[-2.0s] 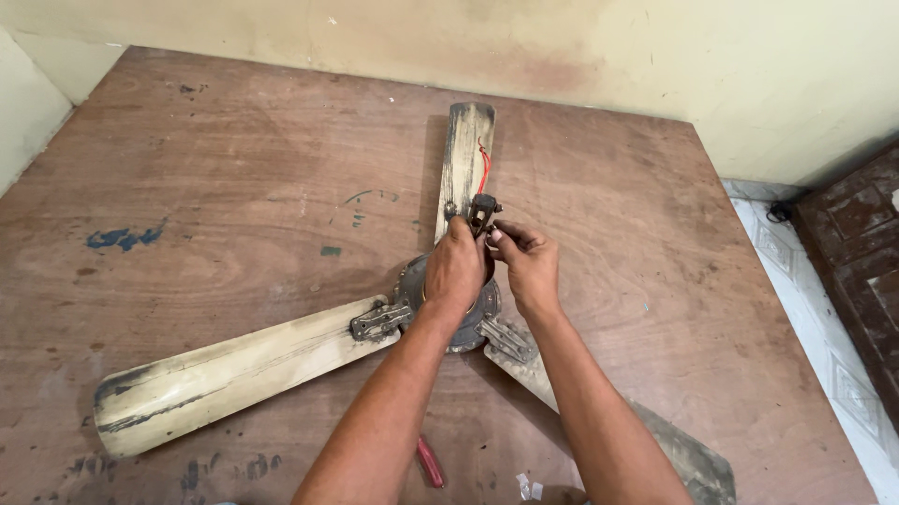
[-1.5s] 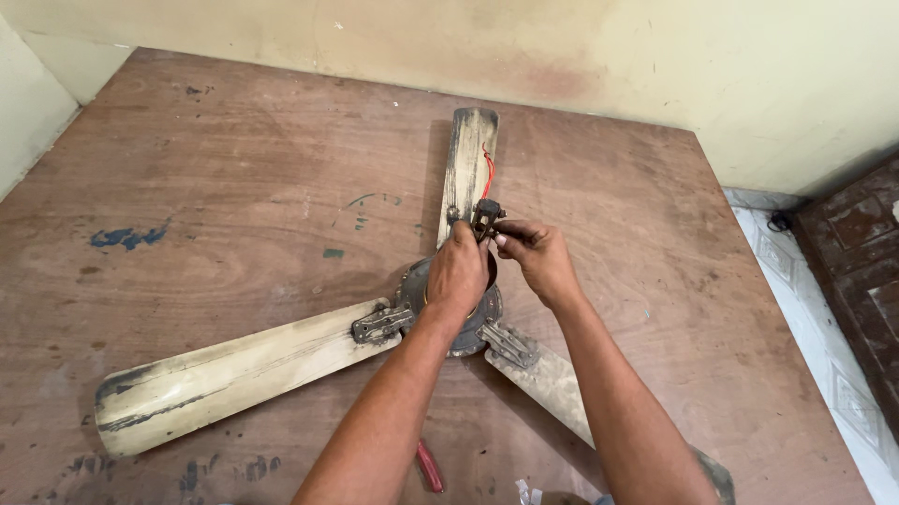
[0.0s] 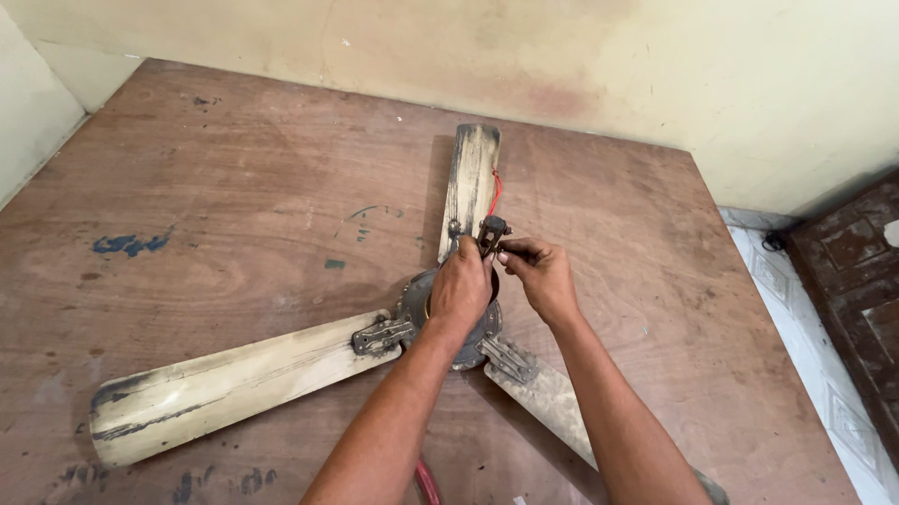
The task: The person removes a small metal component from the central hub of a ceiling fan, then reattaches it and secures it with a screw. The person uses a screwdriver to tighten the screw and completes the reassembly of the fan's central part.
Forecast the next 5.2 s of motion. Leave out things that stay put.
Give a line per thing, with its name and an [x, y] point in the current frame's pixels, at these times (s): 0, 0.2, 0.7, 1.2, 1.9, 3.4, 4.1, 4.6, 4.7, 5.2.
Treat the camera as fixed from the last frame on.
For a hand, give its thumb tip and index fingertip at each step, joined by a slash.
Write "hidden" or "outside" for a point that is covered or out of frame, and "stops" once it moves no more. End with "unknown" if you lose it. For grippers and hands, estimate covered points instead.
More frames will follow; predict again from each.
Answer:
ceiling fan downrod with black shackle, canopy cup and red wires: [489, 241] [487, 242] [489, 244] [493, 244] [491, 244] [490, 260] stops
left hand: [492, 257]/[472, 254] [491, 258]/[470, 251] [493, 258]/[472, 251] [492, 259]/[474, 253] [493, 259]/[474, 252] [509, 228]/[492, 240] stops
right hand: [502, 258]/[500, 246] [502, 255]/[501, 251] [505, 248]/[501, 262] [505, 246]/[506, 269] [505, 248]/[499, 261] [509, 261]/[503, 263] [502, 265]/[502, 252] stops

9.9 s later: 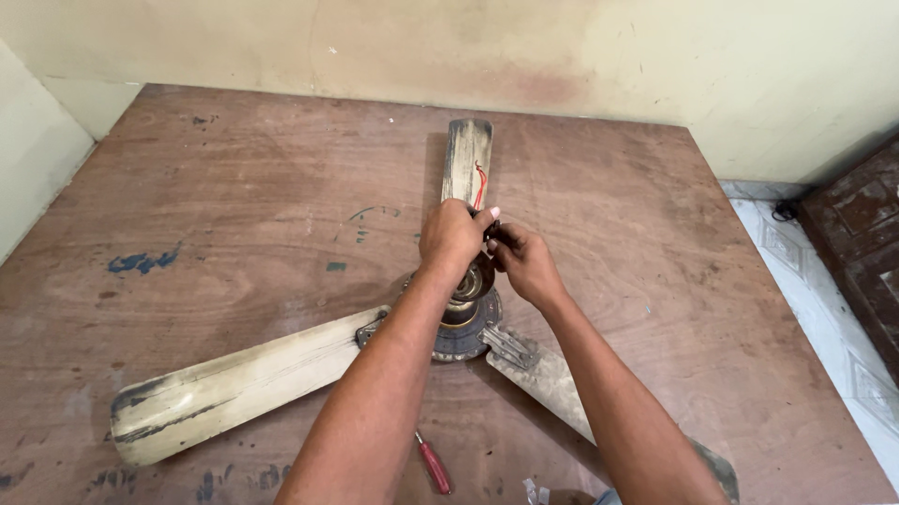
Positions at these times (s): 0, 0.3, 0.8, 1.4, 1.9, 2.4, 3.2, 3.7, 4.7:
left hand: [496, 210]/[477, 225] [496, 209]/[476, 227] [499, 211]/[480, 225] [497, 209]/[482, 225] [497, 210]/[480, 222] [496, 214]/[477, 219] [481, 243]/[468, 216] stops

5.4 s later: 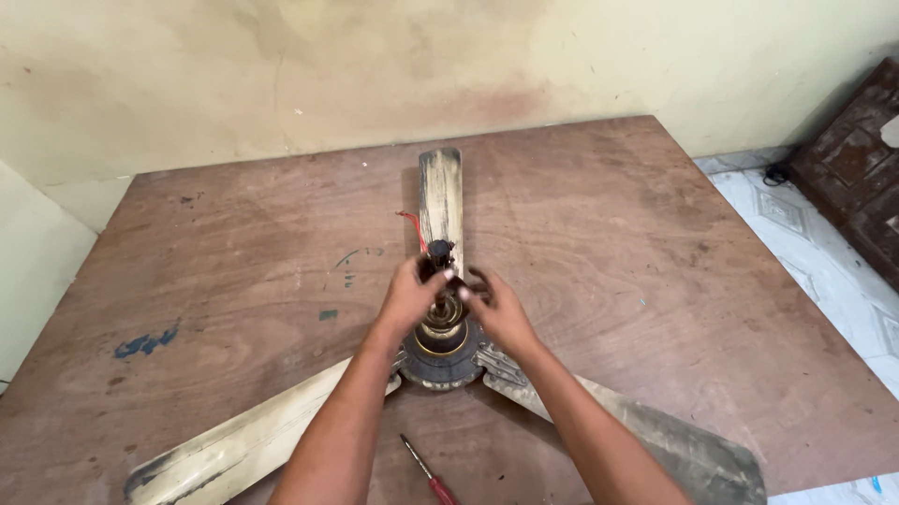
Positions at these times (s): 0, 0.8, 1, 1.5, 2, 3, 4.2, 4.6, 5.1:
ceiling fan downrod with black shackle, canopy cup and red wires: [441, 271] [454, 288] [469, 290] [451, 276] [448, 264] [437, 259] [420, 262] [435, 260] [436, 262]
left hand: [452, 271]/[446, 257] [406, 190]/[407, 175] [453, 219]/[431, 186] [464, 251]/[458, 233] [449, 274]/[418, 236] [476, 310]/[400, 270] [431, 309]/[418, 257] [457, 309]/[408, 274] [422, 305]/[416, 280]
right hand: [463, 295]/[467, 271] [485, 441]/[483, 417] [487, 439]/[485, 417] [488, 432]/[493, 417] [487, 436]/[492, 419] stops

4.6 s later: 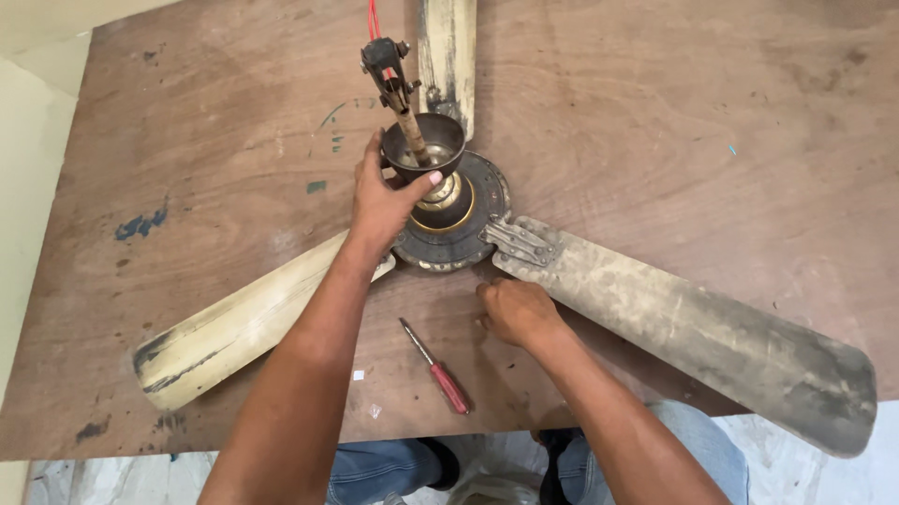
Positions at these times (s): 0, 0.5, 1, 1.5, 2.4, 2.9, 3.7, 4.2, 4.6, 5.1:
ceiling fan downrod with black shackle, canopy cup and red wires: [403, 112] [413, 115] [407, 108] [415, 115] [412, 112] [423, 121] [419, 110] [403, 110] stops
left hand: [434, 180]/[374, 134] [396, 175]/[392, 141] [454, 182]/[373, 132] [425, 120]/[414, 102] [438, 167]/[359, 133] [400, 160]/[401, 140] [424, 77]/[408, 44] [389, 42]/[389, 40] [378, 44]/[403, 75] [395, 41]/[400, 41]
right hand: [484, 323]/[492, 302] [485, 325]/[491, 305] [484, 323]/[490, 303] [468, 190]/[496, 129] [469, 270]/[478, 266] [468, 276]/[475, 267] [474, 288]/[479, 278] stops

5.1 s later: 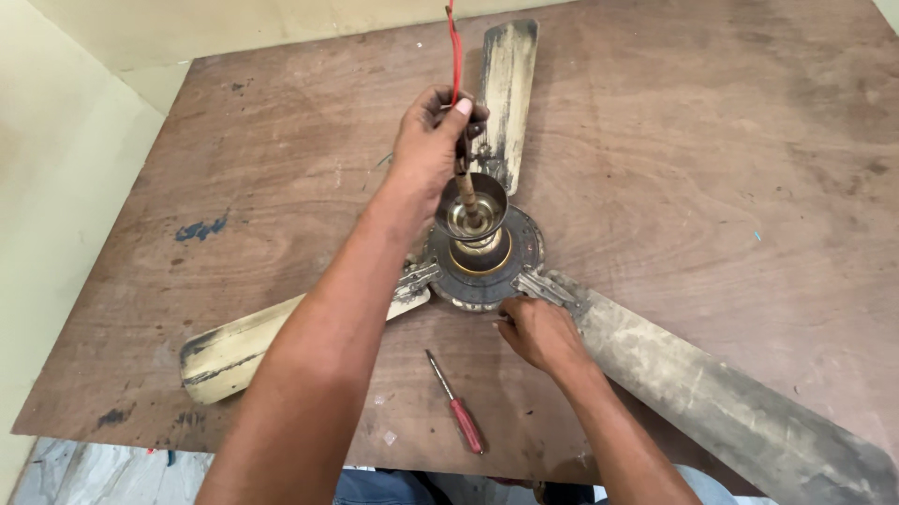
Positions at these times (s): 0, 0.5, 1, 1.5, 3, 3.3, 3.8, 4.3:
left hand: [469, 101]/[471, 101] [453, 111]/[482, 112] [466, 148]/[469, 137] [453, 140]/[460, 134] [448, 145]/[455, 133] [446, 144]/[454, 138] [454, 148]/[457, 135] [458, 150]/[458, 136]
right hand: [500, 325]/[507, 316] [499, 321]/[503, 313] [532, 221]/[530, 212] [485, 133]/[487, 128] [485, 136]/[484, 140] [480, 141]/[481, 136] [491, 134]/[491, 134] [494, 136]/[494, 138]

